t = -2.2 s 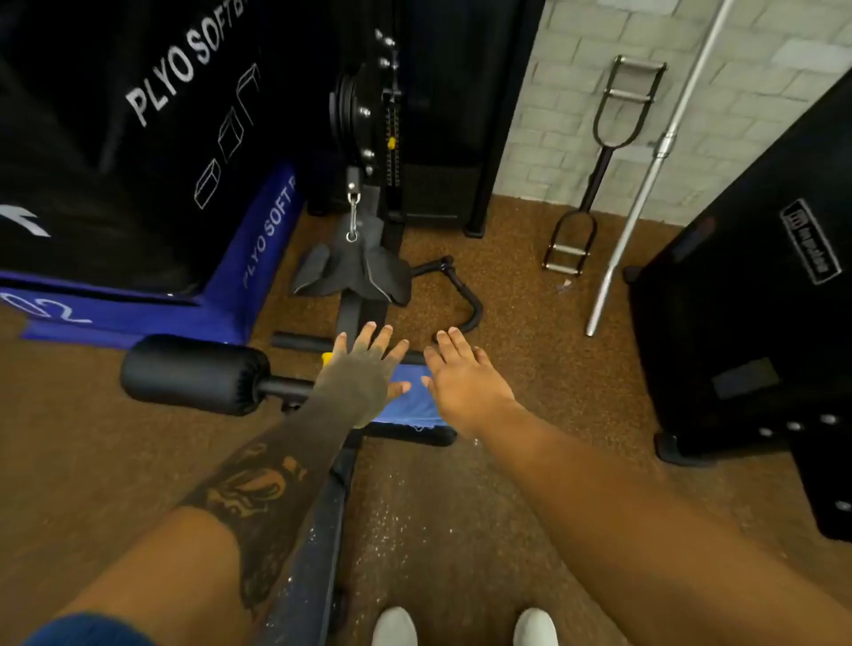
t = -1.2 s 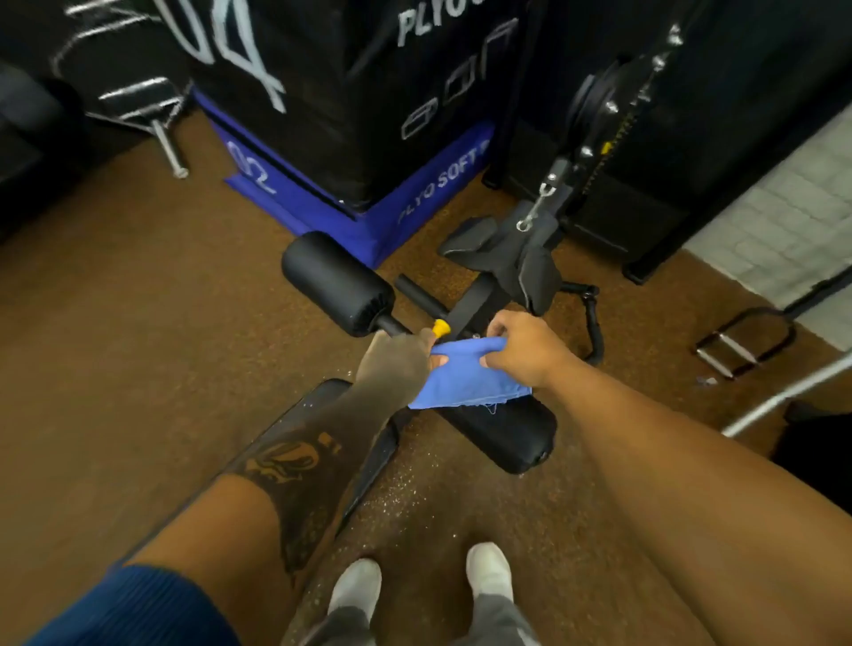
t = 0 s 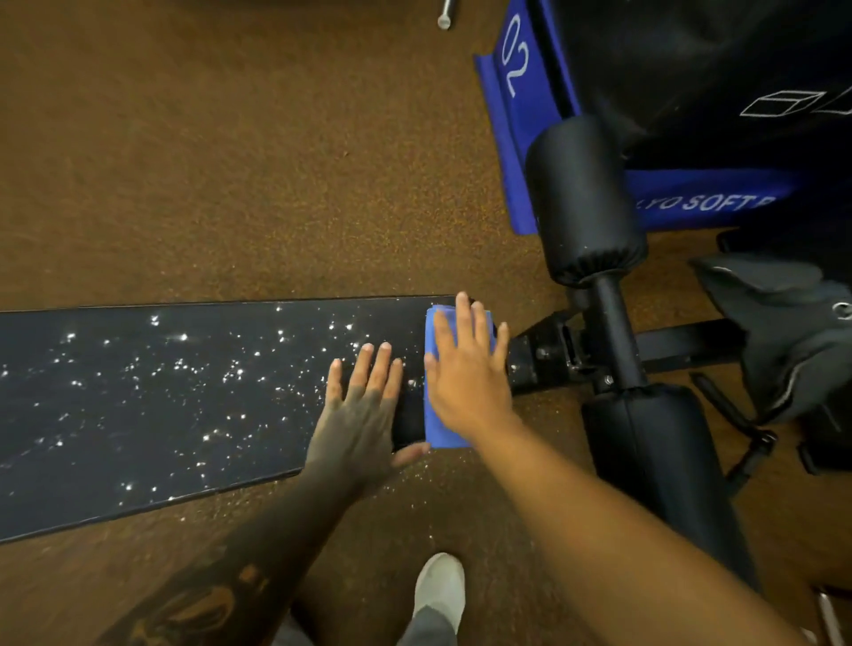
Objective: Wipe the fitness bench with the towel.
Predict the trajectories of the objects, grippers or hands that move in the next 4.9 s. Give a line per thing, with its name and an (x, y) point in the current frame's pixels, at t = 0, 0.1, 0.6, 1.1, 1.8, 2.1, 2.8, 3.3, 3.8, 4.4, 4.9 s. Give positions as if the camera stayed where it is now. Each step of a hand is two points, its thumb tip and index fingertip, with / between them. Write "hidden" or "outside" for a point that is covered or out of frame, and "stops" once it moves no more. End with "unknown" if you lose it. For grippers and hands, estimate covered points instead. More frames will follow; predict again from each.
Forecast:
blue towel: (458, 377) (457, 378) (462, 367) (464, 360) (453, 340) (446, 363) (431, 372) (422, 394) (409, 395) (397, 358) (385, 342)
left hand: (432, 439)/(390, 363) (419, 446)/(374, 366) (414, 452)/(375, 357) (410, 453)/(367, 348) (403, 456)/(364, 344) (401, 458)/(364, 344) (392, 461)/(359, 342) (389, 459)/(347, 342) (379, 461)/(330, 343) (355, 469)/(313, 345) (338, 473)/(295, 345)
right hand: (429, 354)/(441, 308) (417, 367)/(437, 317) (431, 364)/(449, 318) (434, 359)/(452, 314) (427, 333)/(439, 289) (419, 366)/(423, 317) (400, 376)/(407, 329) (395, 400)/(400, 349) (385, 400)/(385, 350) (371, 355)/(381, 308) (352, 341)/(368, 295)

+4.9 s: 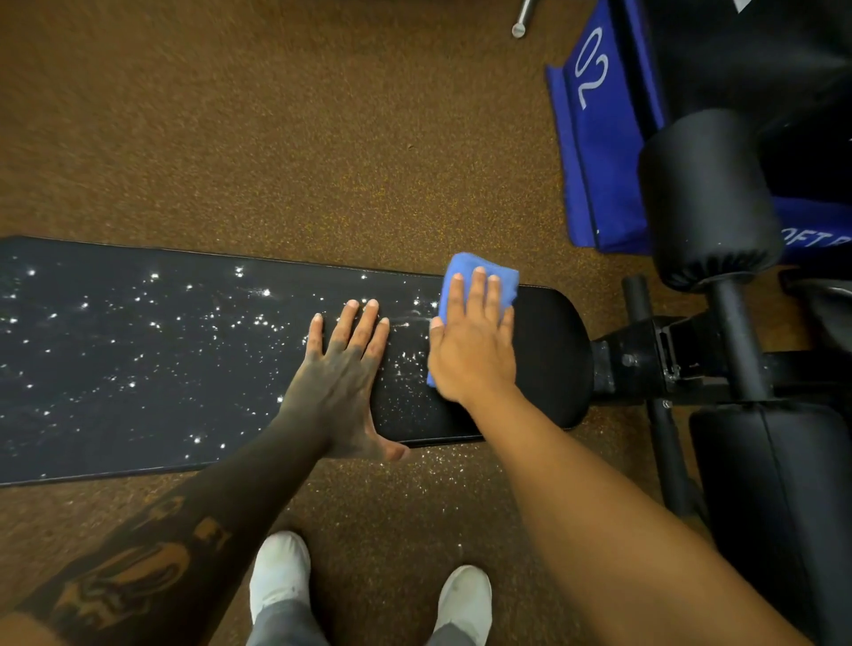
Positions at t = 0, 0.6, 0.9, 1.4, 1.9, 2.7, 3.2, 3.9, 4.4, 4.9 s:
blue towel: (473, 324) (458, 315) (441, 324) (433, 347) (433, 393) (420, 384) (406, 403) (396, 403) (393, 366) (383, 310)
left hand: (418, 455)/(381, 314) (407, 454)/(373, 313) (402, 454)/(366, 314) (388, 458)/(359, 317) (379, 458)/(349, 316) (371, 458)/(337, 319) (362, 457)/(332, 319) (347, 460)/(318, 320) (341, 458)/(308, 317) (330, 460)/(297, 317)
right hand: (438, 319)/(459, 274) (431, 307)/(450, 264) (415, 318)/(432, 273) (404, 351)/(417, 300) (407, 404)/(416, 349) (382, 392)/(401, 336) (371, 419)/(389, 361) (363, 416)/(382, 361) (363, 371)/(373, 317) (348, 310)/(369, 261)

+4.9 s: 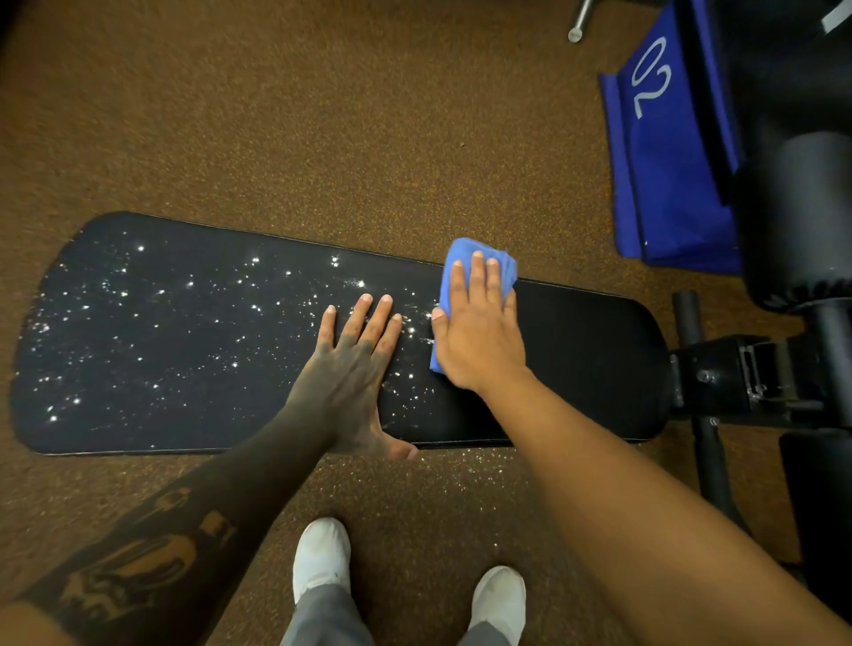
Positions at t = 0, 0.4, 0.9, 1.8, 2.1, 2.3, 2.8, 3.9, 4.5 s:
blue towel: (473, 309) (451, 319) (449, 320) (432, 327) (424, 368) (419, 352) (410, 392) (394, 333) (380, 304)
left hand: (427, 453)/(393, 310) (413, 447)/(377, 303) (401, 449)/(371, 299) (391, 451)/(350, 307) (375, 459)/(333, 317) (357, 460)/(332, 319) (339, 459)/(328, 320) (328, 457)/(312, 311) (310, 453)/(293, 305)
right hand: (439, 307)/(461, 260) (422, 322)/(434, 271) (424, 323)/(433, 273) (402, 332)/(417, 281) (394, 374)/(407, 319) (380, 361)/(403, 308) (379, 404)/(400, 348) (361, 342)/(381, 289) (348, 308)/(366, 256)

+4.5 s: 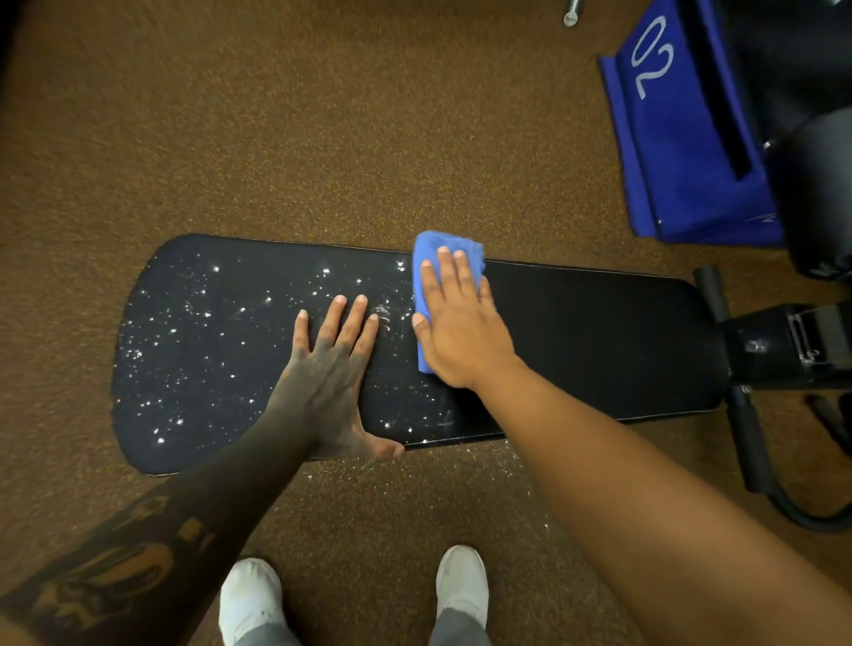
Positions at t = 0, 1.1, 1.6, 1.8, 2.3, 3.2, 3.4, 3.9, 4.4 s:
blue towel: (450, 304) (423, 290) (424, 345) (455, 346) (446, 386) (426, 406) (403, 416) (405, 362) (401, 305)
left hand: (410, 451)/(369, 311) (399, 449)/(358, 309) (397, 453)/(359, 313) (395, 455)/(359, 313) (379, 463)/(347, 319) (364, 467)/(338, 322) (359, 466)/(331, 323) (350, 462)/(318, 319) (348, 453)/(313, 317)
right hand: (420, 310)/(431, 258) (399, 293)/(406, 246) (397, 359)/(405, 306) (430, 359)/(441, 308) (415, 401)/(432, 346) (401, 420)/(414, 365) (376, 447)/(386, 389) (374, 368)/(391, 313) (370, 314)/(387, 258)

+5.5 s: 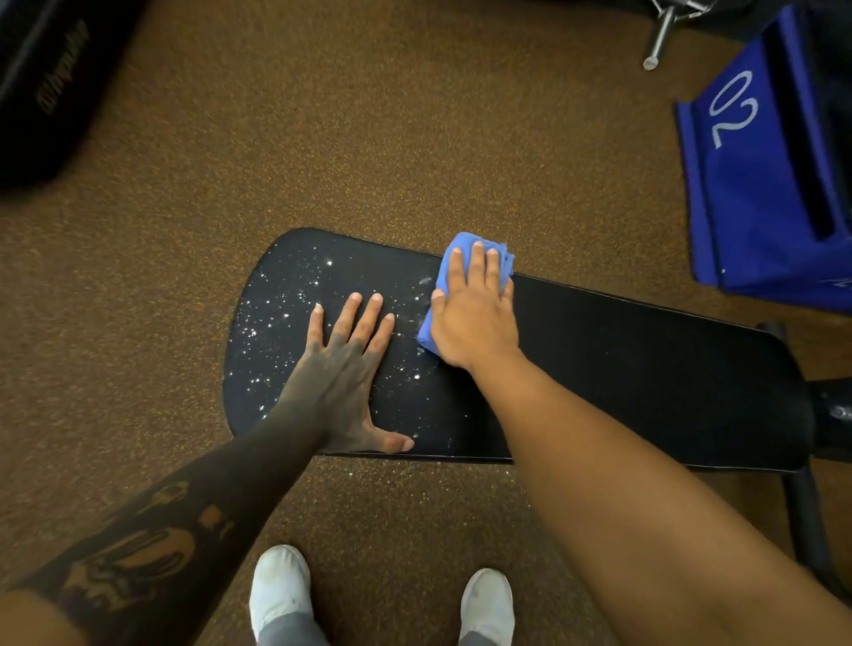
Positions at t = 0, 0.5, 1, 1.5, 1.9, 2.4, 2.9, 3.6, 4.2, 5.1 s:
blue towel: (466, 297) (439, 296) (425, 304) (428, 312) (437, 307) (435, 354) (442, 377) (479, 398) (431, 402) (407, 324)
left hand: (419, 443)/(386, 309) (413, 448)/(380, 311) (401, 447)/(369, 310) (396, 450)/(368, 311) (396, 452)/(369, 311) (397, 454)/(372, 312) (392, 463)/(371, 319) (373, 466)/(360, 324) (371, 463)/(354, 322) (358, 460)/(334, 321)
right hand: (443, 289)/(464, 247) (416, 298)/(422, 253) (402, 279)/(409, 240) (399, 312)/(419, 263) (402, 296)/(412, 248) (418, 364)/(416, 311) (413, 379)/(422, 323) (455, 386)/(465, 339) (404, 398)/(402, 345) (379, 315)/(390, 267)

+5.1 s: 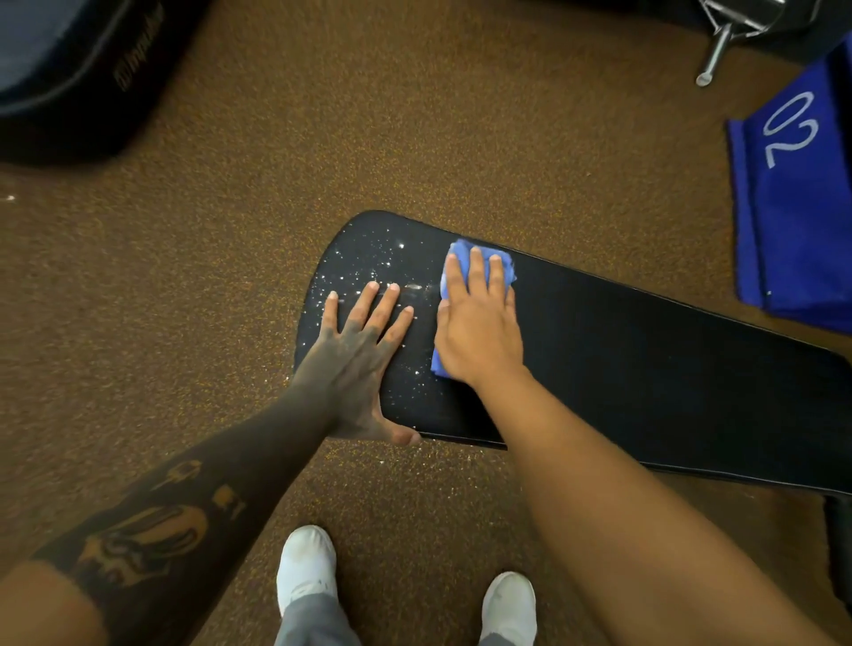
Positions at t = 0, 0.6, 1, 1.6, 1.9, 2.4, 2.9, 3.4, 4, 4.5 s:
blue towel: (473, 310) (453, 299) (456, 268) (431, 252) (415, 251) (365, 266) (389, 249) (378, 247) (352, 287) (349, 283)
left hand: (423, 438)/(405, 301) (423, 414)/(392, 297) (419, 405)/(387, 293) (341, 296)/(304, 272) (322, 302)/(307, 282) (309, 304)/(312, 288) (306, 307)/(330, 299) (305, 307)/(333, 299) (302, 313)/(334, 303) (273, 322)/(319, 313)
right hand: (447, 300)/(460, 254) (431, 292)/(425, 246) (436, 260)/(440, 213) (413, 247)/(409, 201) (396, 247)/(384, 201) (341, 270)/(321, 225) (363, 248)/(360, 204) (349, 247)/(351, 199) (334, 289)/(312, 256) (329, 278)/(311, 245)

